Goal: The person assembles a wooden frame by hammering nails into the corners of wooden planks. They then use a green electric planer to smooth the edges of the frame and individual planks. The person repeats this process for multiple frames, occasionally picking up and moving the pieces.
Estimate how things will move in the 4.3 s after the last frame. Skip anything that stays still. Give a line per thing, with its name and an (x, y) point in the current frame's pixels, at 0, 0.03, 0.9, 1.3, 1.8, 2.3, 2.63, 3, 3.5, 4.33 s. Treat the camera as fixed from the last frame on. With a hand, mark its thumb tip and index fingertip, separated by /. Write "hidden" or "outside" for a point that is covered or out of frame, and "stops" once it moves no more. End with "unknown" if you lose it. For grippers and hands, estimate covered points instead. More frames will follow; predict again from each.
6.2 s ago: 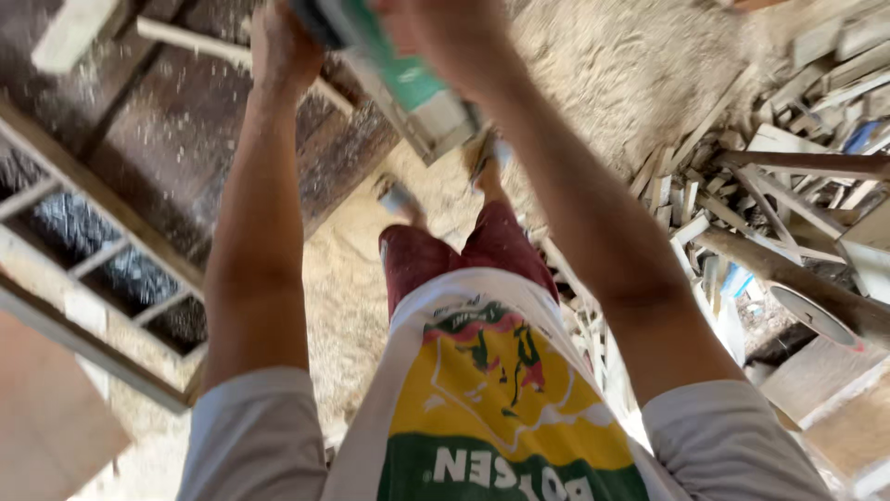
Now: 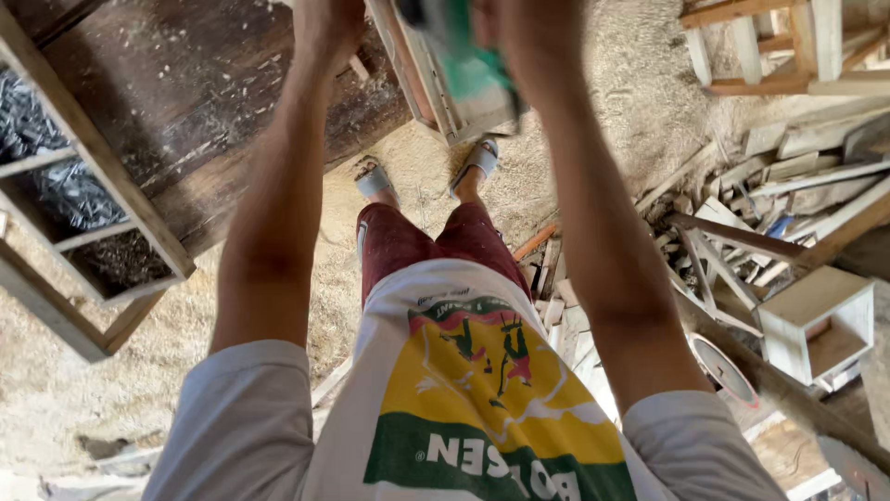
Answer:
green electric planer: (466, 49) (487, 51) (622, 115) (626, 97) (630, 85) (514, 25) outside outside outside outside
wooden box frame: (438, 84) (440, 82) (414, 76) (413, 85) (412, 97) (410, 113) (434, 148) (434, 148) (434, 148) (250, 151)
black claw hammer: hidden hidden (630, 88) (630, 88) (630, 88) (630, 88) (630, 88) (630, 88) (630, 88) (548, 161)
left hand: (357, 7)/outside (355, 13)/outside (345, 25)/outside unknown
right hand: outside/(514, 11) outside/(514, 11) (723, 123)/(666, 129) (738, 93)/(670, 108) (719, 71)/(659, 85) (537, 35)/(543, 53) outside outside outside (561, 83)/(555, 87)

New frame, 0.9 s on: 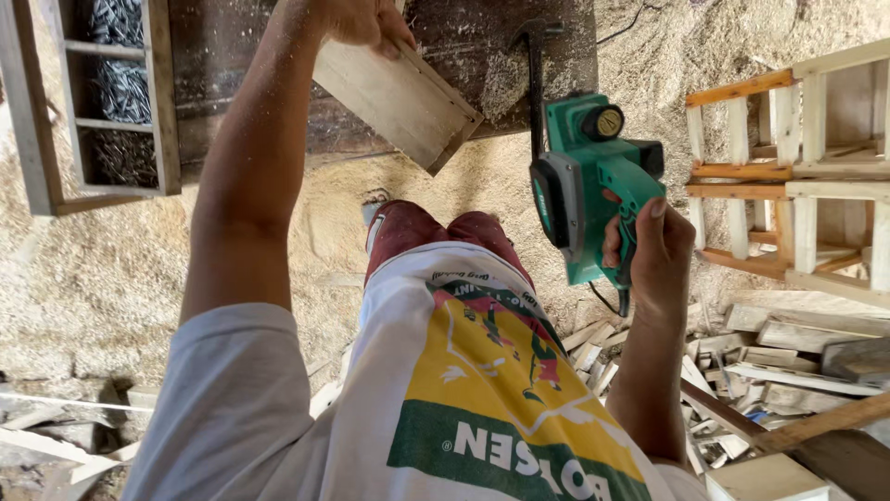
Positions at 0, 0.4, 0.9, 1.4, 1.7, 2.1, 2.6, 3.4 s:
green electric planer: (591, 188) (598, 172) (606, 163) (514, 86) (462, 1) outside outside outside
wooden box frame: (396, 97) (389, 102) (377, 108) (362, 116) (364, 148) (364, 148) (364, 148) (212, 120)
black claw hammer: (535, 77) (535, 77) (535, 77) (535, 77) (535, 77) (535, 77) (535, 77) (523, 164)
right hand: (654, 198)/(607, 196) (671, 170)/(614, 177) (661, 148)/(611, 155) (509, 83)/(515, 103) outside outside (509, 11)/(528, 12) (531, 138)/(528, 142)

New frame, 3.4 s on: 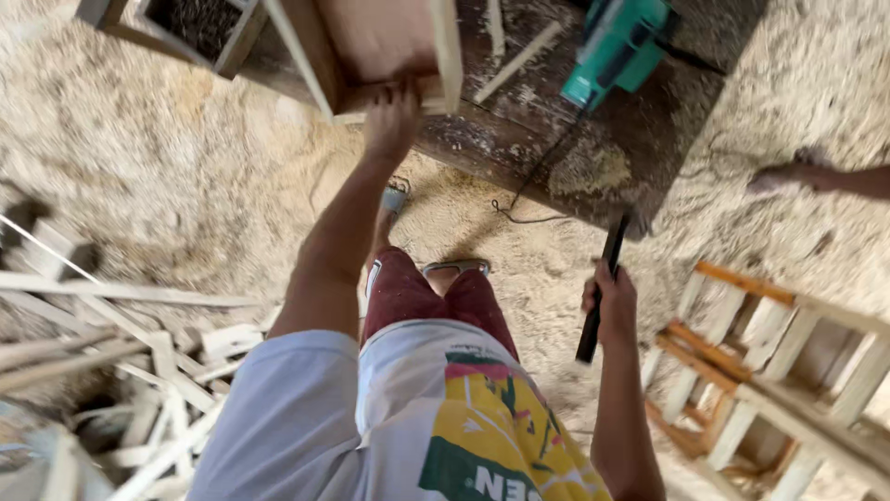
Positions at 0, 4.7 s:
wooden box frame: (373, 49) (477, 107)
black claw hammer: (602, 285) (577, 375)
left hand: (414, 110)/(407, 72) (454, 44)/(467, 52)
right hand: (601, 261)/(591, 260) (539, 369)/(527, 394)

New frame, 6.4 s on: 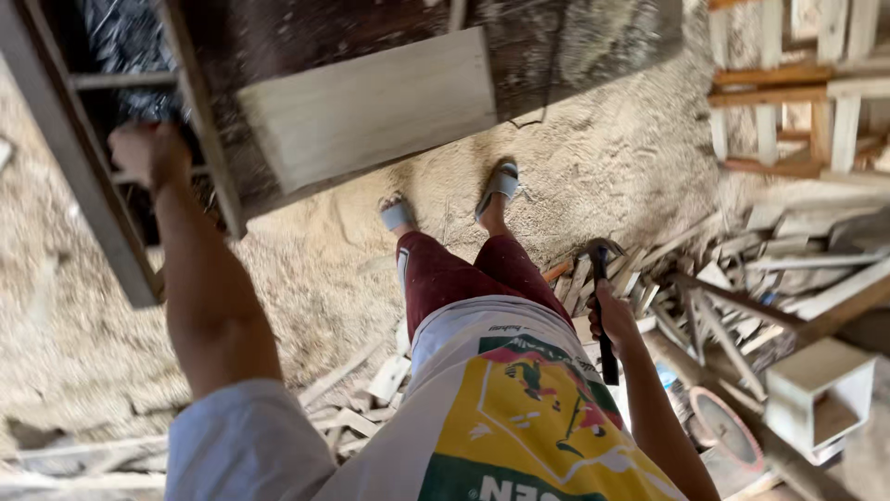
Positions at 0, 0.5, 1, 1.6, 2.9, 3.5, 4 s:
wooden box frame: (369, 109) (369, 109) (369, 109) (369, 109) (369, 109) (369, 109) (400, 66)
black claw hammer: (602, 303) (564, 260) (581, 211) (601, 143) (551, 111) (561, 89) (584, 213)
left hand: (160, 127)/(152, 131) (206, 168)/(199, 153) (356, 99)/(351, 91) (488, 54)/(485, 54) (431, 42)/(420, 81) (424, 30)/(413, 59) (390, 61)/(416, 11)
right hand: (603, 280)/(593, 308) (573, 243)/(561, 270) (586, 211)/(576, 234) (604, 182)/(603, 173) (566, 136)/(572, 130) (548, 127)/(554, 111) (580, 224)/(578, 241)

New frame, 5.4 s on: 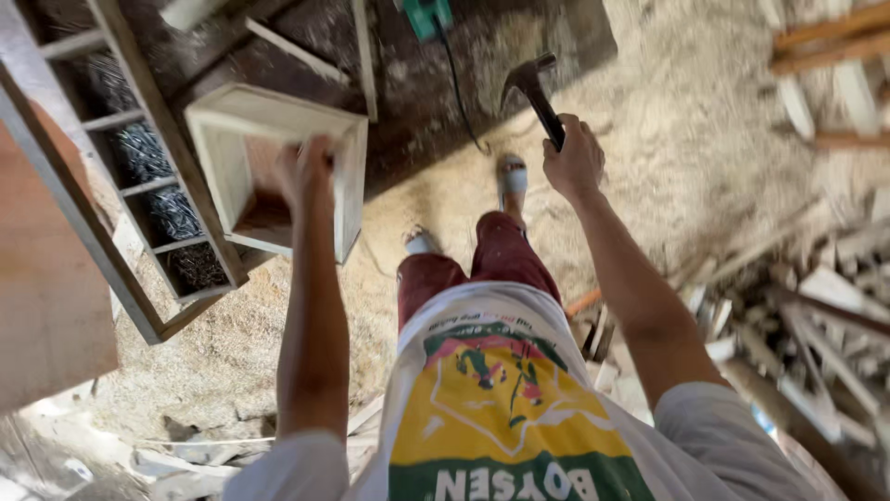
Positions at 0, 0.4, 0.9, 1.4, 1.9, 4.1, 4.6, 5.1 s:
green electric planer: (426, 17) (426, 17) (422, 122) (381, 247) (314, 230) (227, 234) (337, 258) (228, 261)
wooden box frame: (275, 170) (240, 205) (275, 217) (312, 202) (312, 195) (335, 195) (331, 163) (302, 161)
black claw hammer: (544, 109) (563, 78) (588, 38) stops
left hand: (333, 130)/(331, 133) (305, 242)/(298, 235) (345, 257)/(333, 233) (391, 224)/(385, 214) (408, 229)/(392, 217) (284, 164)/(285, 160) (289, 158)/(290, 155) (303, 159)/(291, 158)
right hand: (552, 138)/(566, 116) outside (438, 48)/(427, 87) (394, 257)/(418, 251) (320, 224)/(357, 227) (208, 197)/(267, 201) (350, 279)/(386, 268) (242, 251)/(287, 250)

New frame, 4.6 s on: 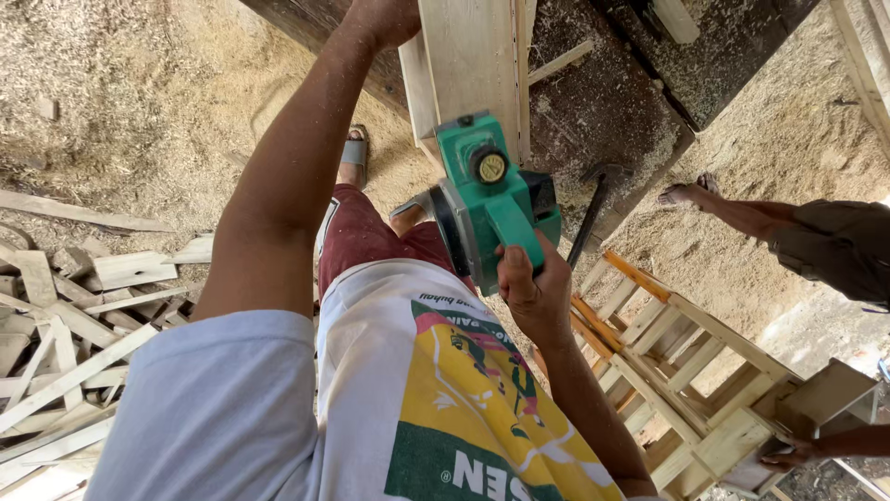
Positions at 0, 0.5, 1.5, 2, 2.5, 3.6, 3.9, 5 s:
green electric planer: (494, 206) (472, 99) (516, 190) (638, 70) (624, 230) (702, 285) stops
wooden box frame: (470, 77) (464, 39) (484, 54) (479, 103) (405, 198) (733, 466) (657, 483) (613, 482)
left hand: (437, 5)/(434, 1) (447, 28)/(438, 8) (452, 3)/outside (424, 12)/outside (280, 174)/(271, 158) (609, 345)/(612, 327) (551, 351)/(547, 330) (473, 274)/(463, 267)
right hand: (514, 249)/(502, 253) (492, 115)/(481, 148) (534, 224)/(517, 238) (573, 68)/(551, 14) (613, 198)/(599, 218) (574, 378)/(565, 355) (573, 432)/(569, 412) (530, 412)/(529, 405)

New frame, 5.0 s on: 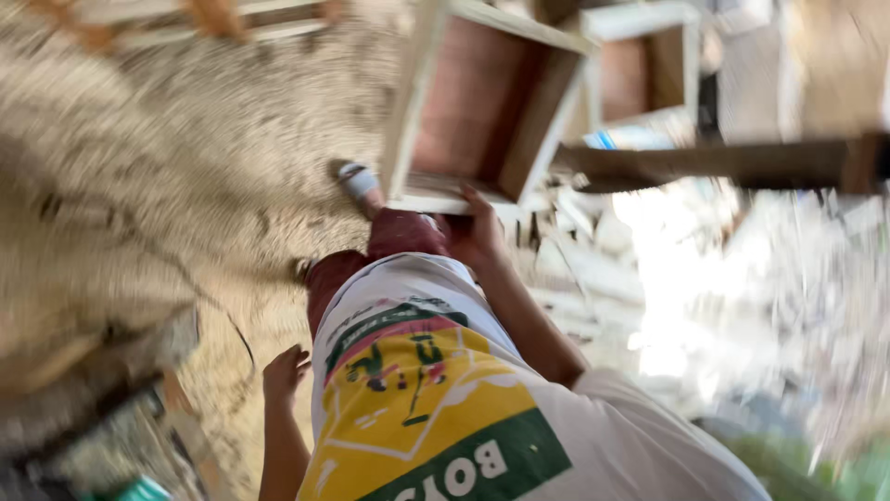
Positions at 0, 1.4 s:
wooden box frame: (487, 109) (815, 60)
left hand: (304, 333)/(309, 333) (344, 217)/(347, 221)
right hand: (472, 196)/(463, 200) outside

